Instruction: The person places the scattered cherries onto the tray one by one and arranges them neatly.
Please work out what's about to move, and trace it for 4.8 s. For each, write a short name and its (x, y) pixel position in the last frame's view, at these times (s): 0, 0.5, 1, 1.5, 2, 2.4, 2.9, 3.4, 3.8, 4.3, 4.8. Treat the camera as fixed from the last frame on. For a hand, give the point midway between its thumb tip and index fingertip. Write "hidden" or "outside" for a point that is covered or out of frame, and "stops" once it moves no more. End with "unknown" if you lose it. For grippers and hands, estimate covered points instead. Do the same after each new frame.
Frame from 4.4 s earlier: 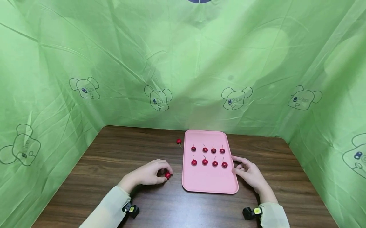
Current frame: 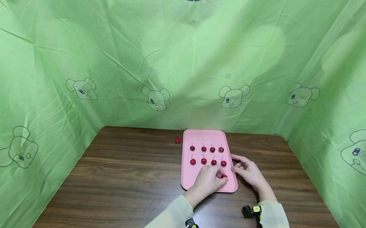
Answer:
left hand: (225, 179) (226, 180) (224, 181) (225, 183) (225, 182) (223, 178) (211, 168) (186, 145) (180, 141) (178, 142) (176, 145)

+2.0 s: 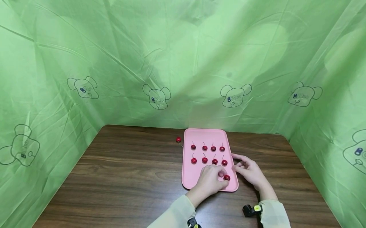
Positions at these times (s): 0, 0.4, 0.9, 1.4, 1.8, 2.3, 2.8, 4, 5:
red cherry: (178, 139) (178, 139) (178, 139) (178, 139) (178, 139) (178, 139) (178, 141) (174, 148) (173, 148)
left hand: (226, 181) (224, 178) (212, 167) (187, 144) (181, 140) (179, 141) (177, 144) (172, 150) (173, 150)

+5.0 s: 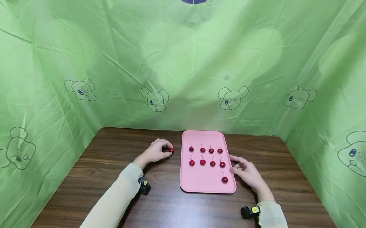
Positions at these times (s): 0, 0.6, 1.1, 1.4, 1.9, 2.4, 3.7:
red cherry: (172, 150) (171, 145) (175, 144) (184, 150) (202, 163) (211, 171) (214, 180)
left hand: (171, 152) (172, 148) (175, 147) (184, 153) (201, 166) (211, 175) (215, 183)

